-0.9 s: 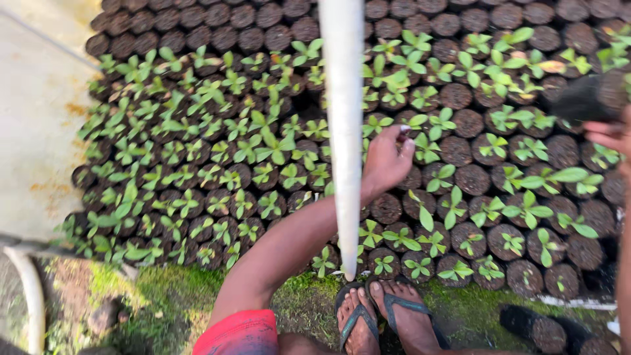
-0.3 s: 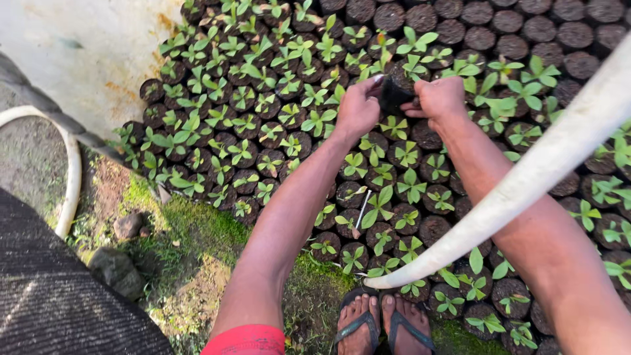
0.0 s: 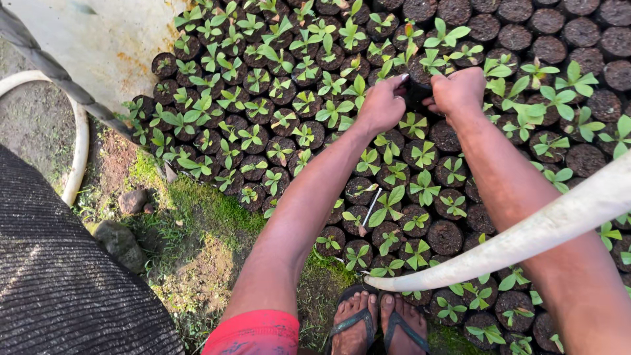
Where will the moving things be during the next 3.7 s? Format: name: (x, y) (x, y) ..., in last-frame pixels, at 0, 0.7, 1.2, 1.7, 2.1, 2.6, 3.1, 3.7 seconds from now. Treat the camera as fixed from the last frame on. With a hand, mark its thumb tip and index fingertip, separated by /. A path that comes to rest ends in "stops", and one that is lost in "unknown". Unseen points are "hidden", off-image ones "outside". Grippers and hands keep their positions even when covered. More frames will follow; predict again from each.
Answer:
left hand: (395, 97)/(406, 73) (390, 101)/(401, 77) (391, 106)/(406, 70) (388, 114)/(399, 86) (385, 116)/(394, 98) (345, 102)/(338, 89) (267, 158)/(263, 152) (288, 241)/(283, 237)
right hand: (434, 76)/(438, 86) (418, 94)/(423, 106) (408, 109)/(431, 55) (405, 111)/(417, 77) (407, 103)/(424, 78) (353, 157)/(369, 154) (318, 226)/(311, 222) (308, 222)/(306, 216)

